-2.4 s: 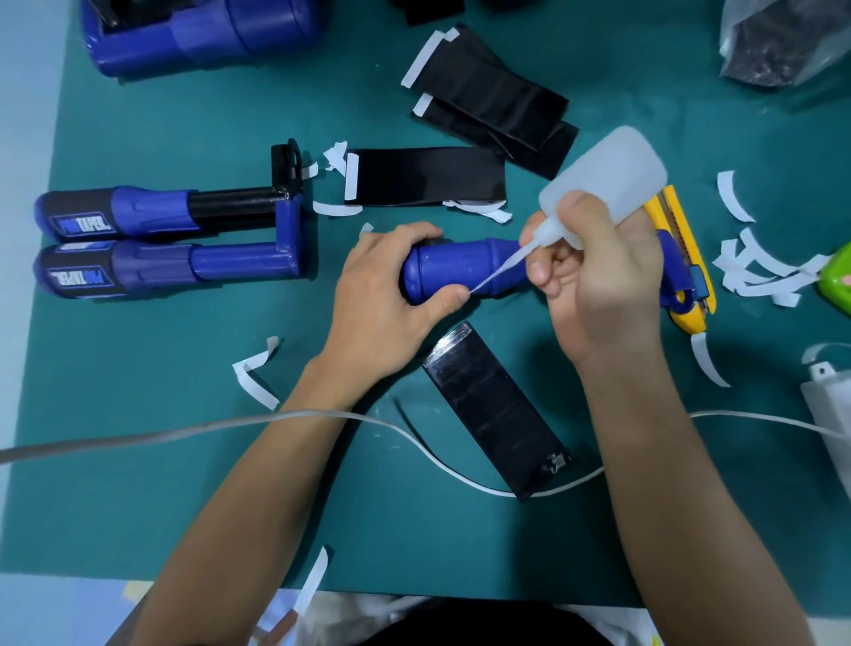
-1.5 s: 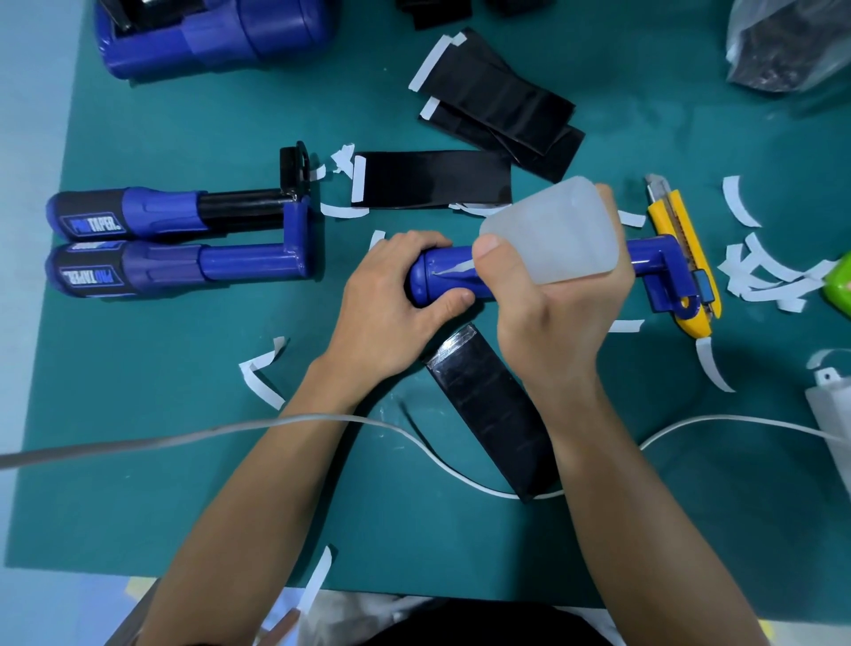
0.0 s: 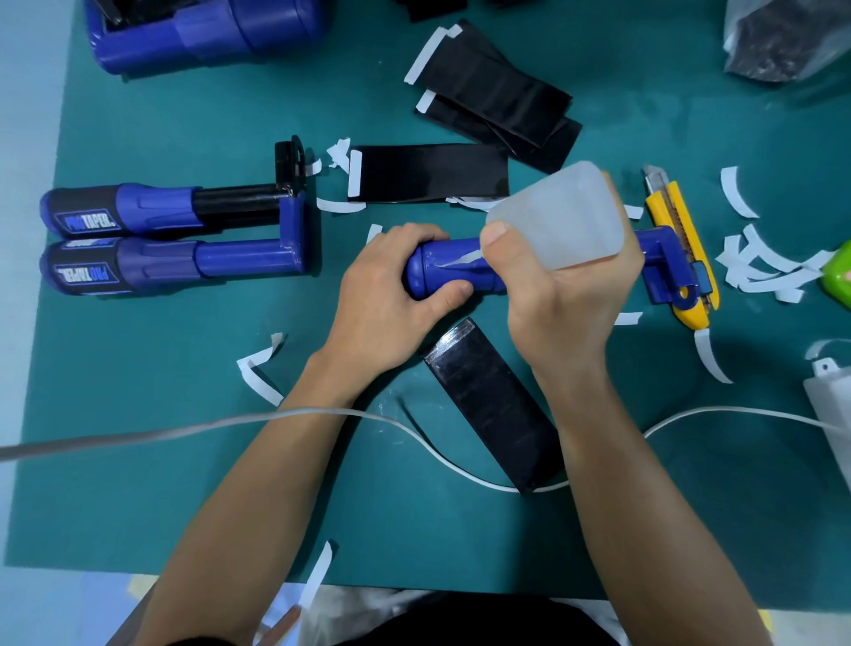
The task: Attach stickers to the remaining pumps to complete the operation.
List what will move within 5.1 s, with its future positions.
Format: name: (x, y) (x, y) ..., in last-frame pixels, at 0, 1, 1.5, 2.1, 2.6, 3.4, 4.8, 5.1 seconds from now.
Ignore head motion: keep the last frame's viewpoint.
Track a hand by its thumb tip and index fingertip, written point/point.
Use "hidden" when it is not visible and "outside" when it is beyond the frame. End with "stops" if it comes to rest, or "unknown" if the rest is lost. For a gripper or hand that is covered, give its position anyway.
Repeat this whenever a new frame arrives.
translucent glue bottle with long nozzle: (555, 220) (591, 216) (611, 212) (655, 173) (606, 148) (614, 166) stops
blue plastic hand pump: (489, 265) (514, 263) (529, 262) (549, 258) stops
black ProTaper sticker: (495, 404) (495, 404) (495, 404) (495, 404) (495, 404) (454, 363) (460, 366) (464, 360)
left hand: (465, 283)/(445, 249) (464, 283)/(445, 249) (465, 283)/(444, 249) (464, 285)/(443, 248) (465, 284)/(446, 249) (459, 292)/(446, 241) (427, 315)/(425, 327) (429, 309)/(428, 322)
right hand: (496, 224)/(525, 229) (526, 217)/(572, 227) (549, 214)/(601, 233) (623, 179)/(622, 206) (664, 141)/(653, 133) (428, 395)/(471, 373) (489, 315)/(487, 340) (492, 305)/(487, 330)

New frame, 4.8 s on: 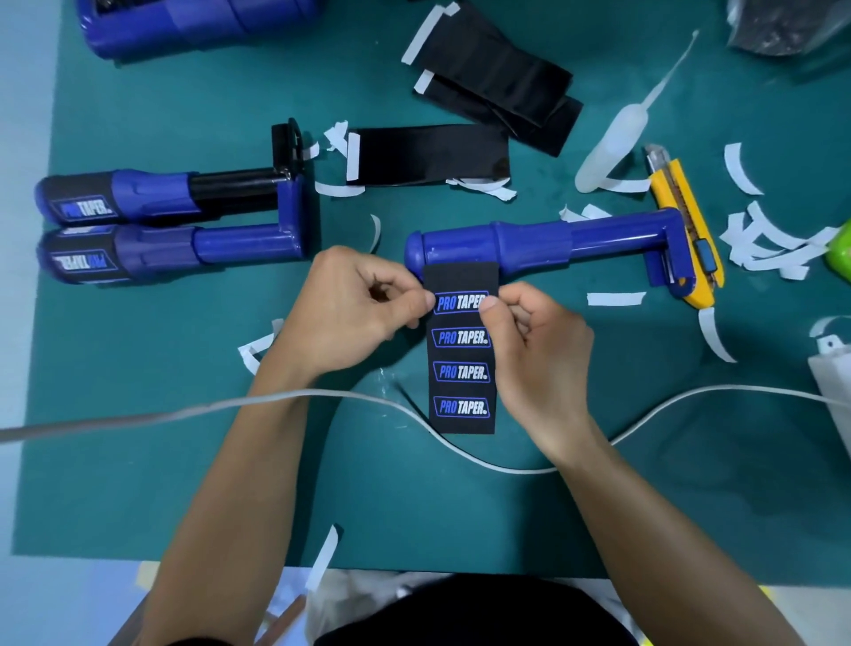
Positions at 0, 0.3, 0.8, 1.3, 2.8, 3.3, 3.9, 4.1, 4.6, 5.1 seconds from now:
blue plastic hand pump: (552, 242) (552, 242) (552, 242) (552, 242) (550, 241) (518, 244) (508, 241) (508, 241) (516, 239) (531, 244)
black ProTaper sticker: (461, 349) (465, 343) (467, 340) (469, 340) (468, 338) (469, 338) stops
left hand: (428, 298)/(426, 310) (430, 292)/(429, 304) (432, 289)/(423, 309) (433, 288)/(425, 310) (444, 251)/(440, 222) (450, 249)/(442, 225) (434, 248)/(435, 228) (426, 244)/(434, 225) (423, 246)/(436, 225) (452, 278)/(432, 202)
right hand: (491, 297)/(489, 323) (493, 287)/(488, 313) (493, 284)/(488, 312) (497, 281)/(491, 313) (497, 283)/(492, 312) (487, 246)/(515, 213) (503, 243)/(501, 217) (507, 242)/(501, 217) (518, 246)/(506, 209) (552, 262)/(541, 233)

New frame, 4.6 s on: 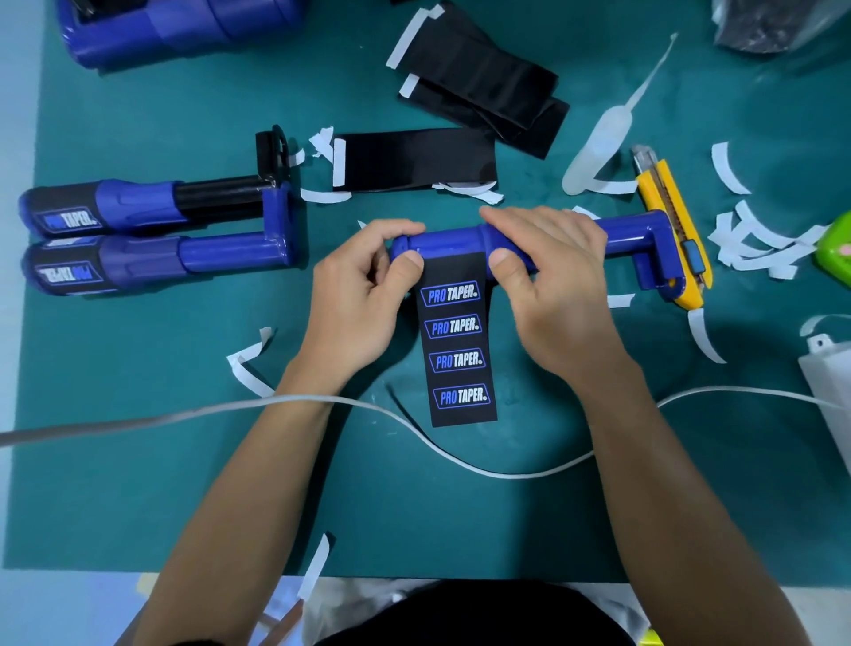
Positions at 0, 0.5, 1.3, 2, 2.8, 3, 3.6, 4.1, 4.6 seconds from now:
blue plastic hand pump: (503, 244) (518, 248) (537, 268) (544, 304) (496, 335) (486, 341) (515, 334) (551, 262) (452, 276)
black ProTaper sticker: (456, 340) (458, 337) (449, 277) (466, 263) (436, 245) (432, 242) (482, 233) (618, 170) (547, 231)
left hand: (409, 252)/(422, 231) (439, 284)/(417, 208) (448, 282)/(402, 186) (455, 283)/(416, 202) (409, 242)/(433, 242) (400, 233)/(433, 278) (447, 259)/(444, 248) (490, 383)/(499, 255) (356, 343)/(399, 276)
right hand: (504, 251)/(492, 214) (540, 265)/(528, 236) (551, 285)/(539, 249) (532, 328)/(520, 292) (486, 290)/(461, 341) (488, 292)/(446, 355) (482, 257)/(462, 257) (611, 199)/(568, 175) (523, 258)/(556, 206)

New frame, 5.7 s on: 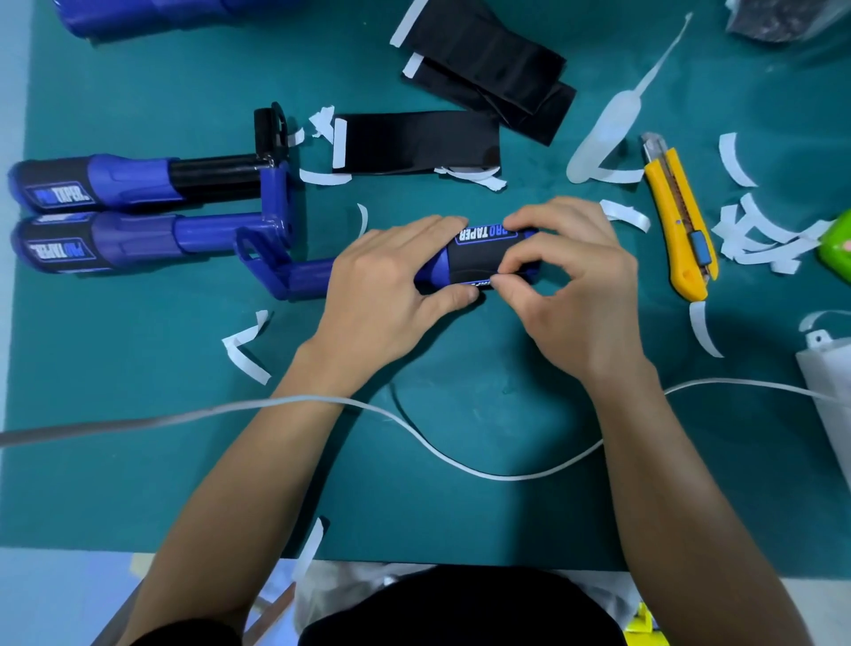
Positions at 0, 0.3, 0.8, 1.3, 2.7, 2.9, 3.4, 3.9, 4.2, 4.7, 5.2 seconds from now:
translucent glue bottle with long nozzle: (608, 132) (608, 132) (608, 132) (608, 132) (608, 132) (606, 127) (613, 198) (652, 203) (657, 188) (675, 185) (686, 214)
right hand: (502, 272)/(514, 275) (506, 264)/(517, 272) (507, 262)/(519, 272) (507, 269)/(523, 249) (597, 200)/(658, 101) (565, 180)/(603, 104) (584, 213)/(602, 159) (652, 197)/(625, 191) (625, 206)/(628, 203) (599, 205)/(610, 201) (597, 203)/(602, 231)

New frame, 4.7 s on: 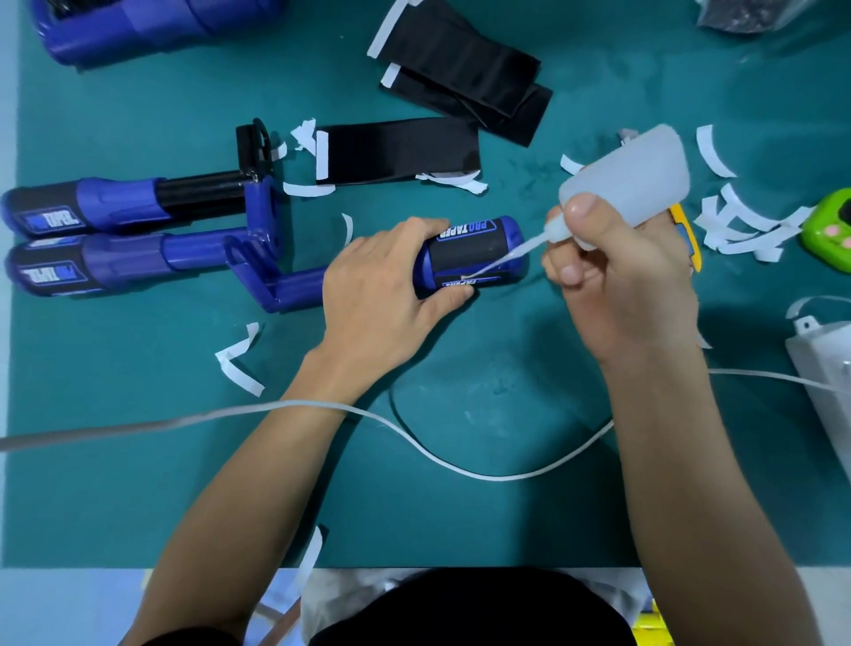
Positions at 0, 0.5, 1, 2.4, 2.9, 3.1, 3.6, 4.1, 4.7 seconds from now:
translucent glue bottle with long nozzle: (622, 185) (630, 216) (571, 236) (568, 238) (568, 236) (569, 236) (570, 236) (574, 234) (582, 234)
right hand: (570, 205)/(581, 201) (567, 203)/(573, 231) (519, 228)/(527, 247) (515, 227)/(523, 246) (513, 225)/(523, 242) (514, 226)/(526, 241) (518, 224)/(530, 244) (520, 226)/(530, 247) (527, 224)/(534, 244)

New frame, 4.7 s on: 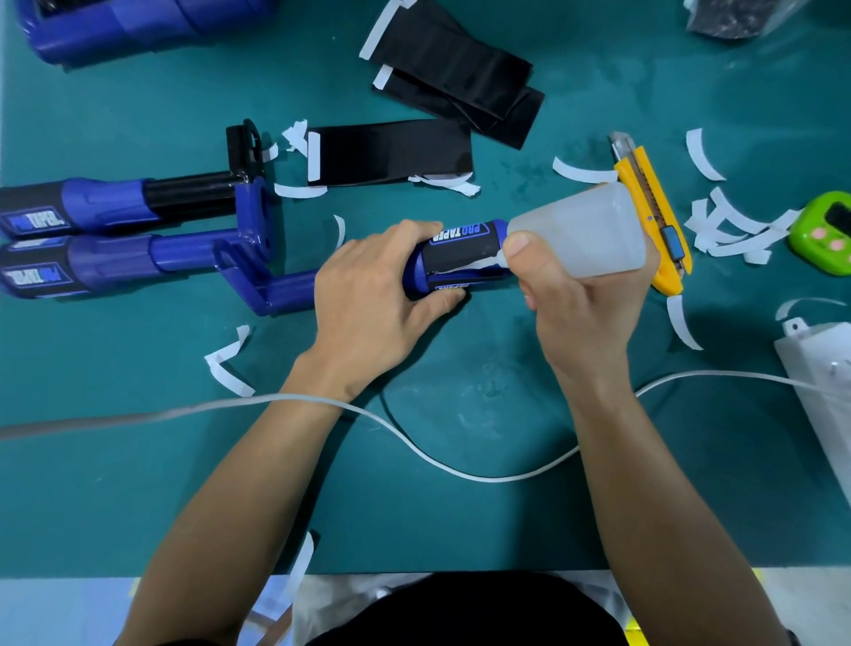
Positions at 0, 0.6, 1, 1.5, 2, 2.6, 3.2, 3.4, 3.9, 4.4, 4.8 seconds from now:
translucent glue bottle with long nozzle: (574, 234) (587, 233) (594, 232) (606, 230) (623, 228) (641, 221) (658, 218) (670, 217) (653, 220) (684, 207) (695, 111)
right hand: (519, 225)/(527, 245) (532, 224)/(535, 243) (536, 220)/(546, 241) (548, 215)/(561, 241) (558, 215)/(575, 234) (577, 213)/(591, 230) (591, 214)/(614, 238) (600, 211)/(623, 232) (589, 214)/(612, 234) (614, 206)/(621, 222) (645, 131)/(640, 157)

